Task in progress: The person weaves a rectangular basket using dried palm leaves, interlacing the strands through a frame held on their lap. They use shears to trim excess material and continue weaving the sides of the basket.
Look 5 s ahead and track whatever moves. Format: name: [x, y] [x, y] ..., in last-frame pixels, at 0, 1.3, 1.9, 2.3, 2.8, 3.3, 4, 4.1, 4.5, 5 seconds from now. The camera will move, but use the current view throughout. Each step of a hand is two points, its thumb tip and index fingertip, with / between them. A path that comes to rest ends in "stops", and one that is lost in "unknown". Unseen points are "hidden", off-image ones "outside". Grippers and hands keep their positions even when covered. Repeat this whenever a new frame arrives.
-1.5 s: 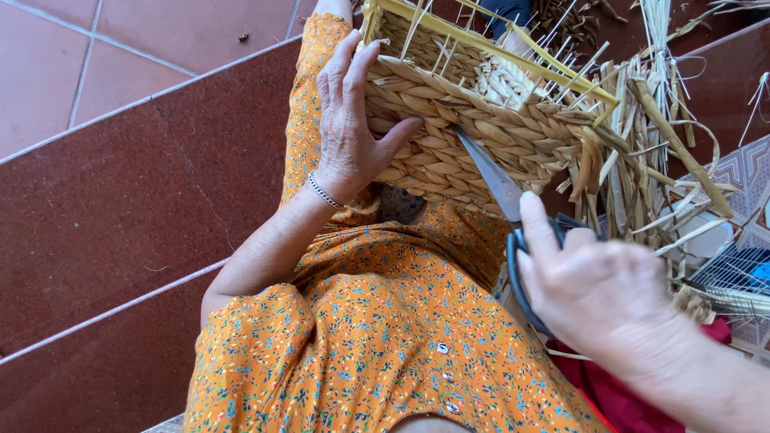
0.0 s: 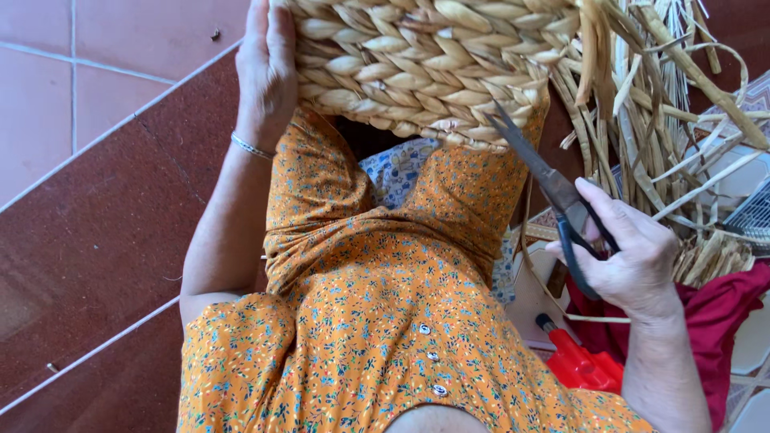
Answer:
woven rectangular basket with yellow frame: [427, 58] [420, 10] [404, 24] [404, 24] [415, 23] [431, 14] [430, 20] [430, 20] [430, 20] [415, 19]
black-handled metal shears: [563, 198] [508, 160] [487, 151] [551, 168] [501, 142] [495, 132] [449, 115] [450, 118] [557, 132] [523, 116]
left hand: [279, 14]/outside [416, 81]/[414, 76] [397, 47]/[388, 39] [232, 135]/[224, 126] [365, 88]/[365, 62] [360, 65]/[363, 44] [282, 46]/[268, 44] [273, 57]/[263, 51] [298, 75]/[265, 19] [292, 72]/[261, 21]
right hand: [553, 242]/[583, 183] [513, 192]/[534, 146] [494, 182]/[508, 138] [520, 200]/[563, 162] [494, 178]/[516, 135] [497, 166]/[508, 119] [452, 154]/[452, 98] [456, 158]/[461, 102] [523, 154]/[567, 111] [483, 145]/[534, 99]

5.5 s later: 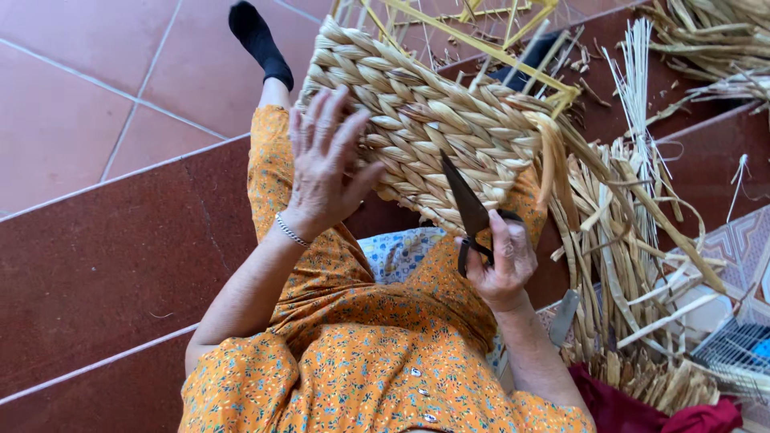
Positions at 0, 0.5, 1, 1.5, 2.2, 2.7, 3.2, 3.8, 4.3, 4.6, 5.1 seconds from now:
woven rectangular basket with yellow frame: [427, 120] [413, 122] [394, 107] [416, 119] [387, 120] [367, 126] [444, 138] [434, 133] stops
black-handled metal shears: [474, 216] [476, 215] [400, 224] [586, 257] [517, 324] stops
bunch of dried palm weaving strands: [568, 156] [568, 156] [535, 133] [478, 109] [402, 112] [334, 124] [385, 159] [339, 152] [364, 139] [364, 141] [356, 141]
left hand: [381, 167]/[364, 113] [373, 167]/[349, 116] [493, 76]/[488, 62] [405, 21]/[396, 26] [291, 14]/[295, 39] [225, 26]/[236, 64] [313, 100]/[314, 111] [330, 123]/[334, 127] [332, 129]/[344, 128] [325, 127]/[314, 115] [345, 151]/[344, 136]
right hand: [461, 236]/[494, 213] [451, 237]/[484, 216] [408, 248]/[429, 217] [565, 264]/[580, 252] [573, 234]/[577, 226] [500, 126]/[495, 126] [534, 150]/[555, 137] [325, 180]/[345, 161] [363, 127]/[359, 122] [374, 141]/[380, 139] [355, 134]/[361, 134]

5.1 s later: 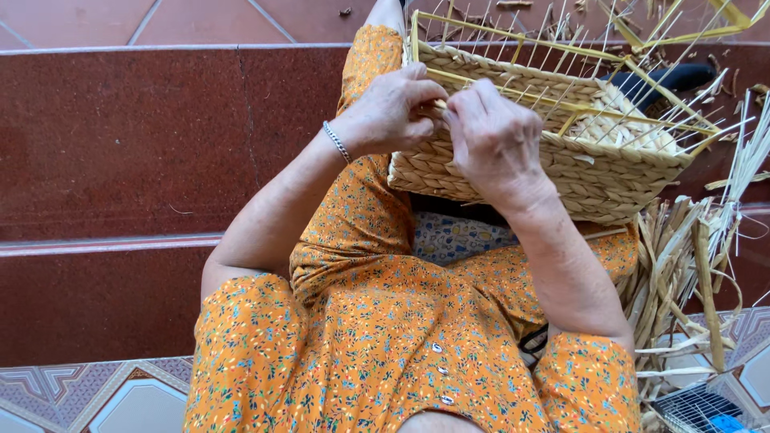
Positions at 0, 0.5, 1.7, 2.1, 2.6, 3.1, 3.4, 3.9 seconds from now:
bunch of dried palm weaving strands: [451, 120] [461, 140] [480, 128] [490, 115] [477, 128] [496, 133] [493, 133] [475, 122]
left hand: [429, 125]/[432, 107] [428, 113]/[430, 107] [441, 112]/[460, 96] [469, 118]/[469, 93] [456, 92]/[457, 87] [461, 99]/[465, 99] [445, 119]/[488, 99] [457, 124]/[471, 112]
right hand: [453, 113]/[460, 114] [457, 104]/[476, 106] [487, 144]/[495, 128] [503, 99]/[507, 94] [490, 130]/[507, 137] [493, 159]/[505, 158] [496, 153]/[500, 156] [486, 125]/[493, 116]

